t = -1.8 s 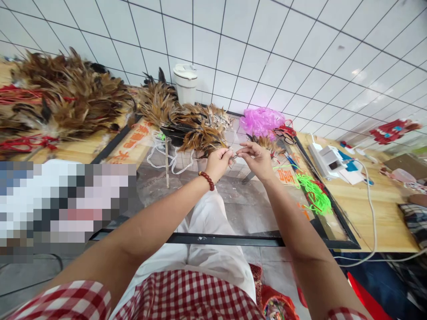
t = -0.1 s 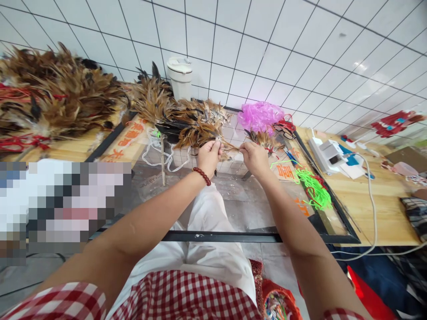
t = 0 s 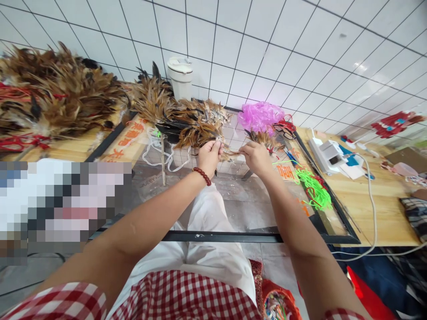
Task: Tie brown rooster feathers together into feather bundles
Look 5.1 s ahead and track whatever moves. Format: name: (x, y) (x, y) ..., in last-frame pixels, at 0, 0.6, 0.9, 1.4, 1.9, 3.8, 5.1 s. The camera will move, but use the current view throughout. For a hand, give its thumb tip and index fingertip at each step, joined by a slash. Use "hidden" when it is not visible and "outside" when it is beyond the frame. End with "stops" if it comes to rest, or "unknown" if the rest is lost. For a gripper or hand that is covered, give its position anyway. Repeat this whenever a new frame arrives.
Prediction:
small brown feather bundle: (222, 150) (221, 153) (224, 156) (231, 160) (230, 157) (229, 159) hidden
single brown feather: (233, 154) (246, 140) (233, 158) hidden hidden hidden hidden
left hand: (222, 141)/(223, 147) (220, 140)/(223, 146) (225, 142)/(226, 148) (237, 152)/(237, 159) (231, 147)/(233, 153) (232, 147)/(232, 156) unknown
right hand: (244, 152)/(238, 154) (254, 140)/(251, 138) (241, 157)/(239, 157) (236, 152)/(237, 148) (237, 152)/(227, 148) (240, 152)/(238, 152) (240, 148)/(240, 148)

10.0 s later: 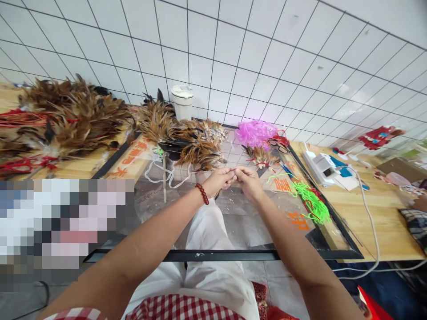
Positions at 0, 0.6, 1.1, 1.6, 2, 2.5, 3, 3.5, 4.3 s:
left hand: (240, 172)/(235, 177) (240, 172)/(236, 179) (240, 172)/(235, 177) (239, 170)/(233, 176) (236, 169)/(233, 175) (233, 169)/(233, 172) (233, 169)/(232, 174) (240, 172)/(235, 177) (230, 162)/(231, 168)
right hand: (235, 170)/(232, 170) (237, 168)/(236, 172) (236, 169)/(235, 172) (239, 168)/(234, 164) (241, 167)/(234, 168) (237, 168)/(237, 170) (243, 166)/(240, 166) (238, 170)/(236, 171) (237, 178)/(234, 175)

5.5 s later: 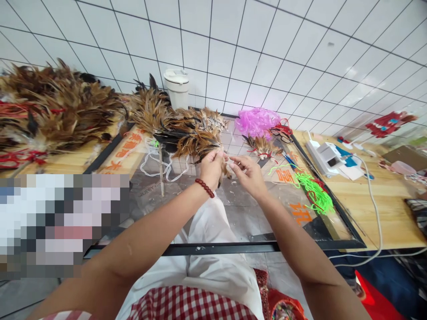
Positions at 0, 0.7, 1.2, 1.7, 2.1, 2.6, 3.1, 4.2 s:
small brown feather bundle: (223, 164) (214, 155) (226, 162) (229, 162) (229, 162) (230, 163) (234, 165) (218, 156)
left hand: (225, 149)/(225, 156) (216, 144)/(217, 152) (230, 158)/(229, 163) (232, 160)/(231, 164) (230, 159)/(231, 164) (232, 160)/(232, 167) (236, 164)/(234, 172) (219, 149)/(221, 158)
right hand: (232, 165)/(229, 161) (234, 173)/(232, 174) (234, 171)/(233, 172) (237, 161)/(236, 159) (235, 163)/(235, 166) (236, 162)/(235, 165) (239, 161)/(235, 162) (235, 173)/(231, 173)

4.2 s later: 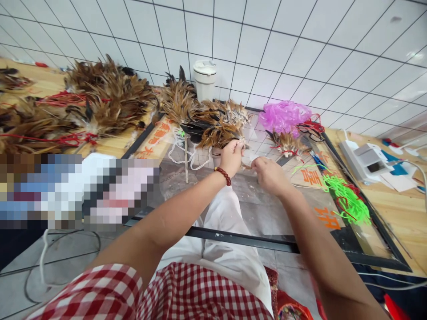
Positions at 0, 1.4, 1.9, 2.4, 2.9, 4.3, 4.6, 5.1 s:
small brown feather bundle: (240, 149) (241, 155) (253, 159) (255, 161) (256, 161) (254, 164) (258, 164) (258, 164)
left hand: (242, 142)/(244, 151) (242, 145)/(245, 154) (255, 151)/(257, 158) (256, 156)/(255, 164) (258, 155)/(255, 165) (263, 154)/(259, 164) (267, 154)/(264, 164) (269, 152)/(261, 162)
right hand: (256, 168)/(251, 168) (260, 170)/(255, 172) (264, 165)/(260, 165) (262, 161)/(262, 162) (263, 158)/(262, 159) (274, 147)/(273, 156) (270, 152)/(263, 145) (267, 157)/(257, 145)

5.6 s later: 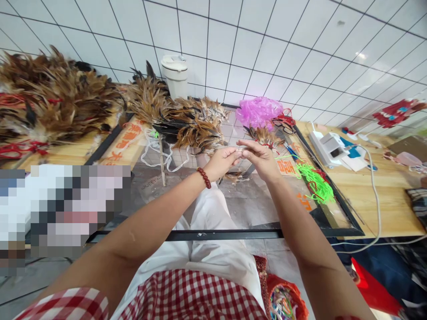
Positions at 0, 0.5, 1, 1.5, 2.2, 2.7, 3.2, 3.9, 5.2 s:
small brown feather bundle: (236, 158) (236, 168) (225, 157) (220, 155) (228, 161) (223, 158) (238, 171) (233, 164) (236, 165)
thin pale string: hidden hidden hidden (281, 144) (239, 150) (238, 147) (245, 165) (236, 157) (243, 156)
left hand: (245, 151)/(238, 161) (251, 162)/(248, 169) (229, 141)/(229, 147) (223, 140)/(221, 142) (237, 145)/(234, 150) (230, 141)/(227, 146) (249, 171)/(242, 177) (235, 161)/(235, 167) (239, 159)/(237, 167)
right hand: (242, 154)/(238, 145) (246, 159)/(245, 161) (242, 164)/(245, 163) (282, 146)/(277, 144) (245, 153)/(242, 153) (248, 149)/(245, 152) (244, 158)/(242, 162) (241, 158)/(238, 162) (242, 152)/(241, 156)

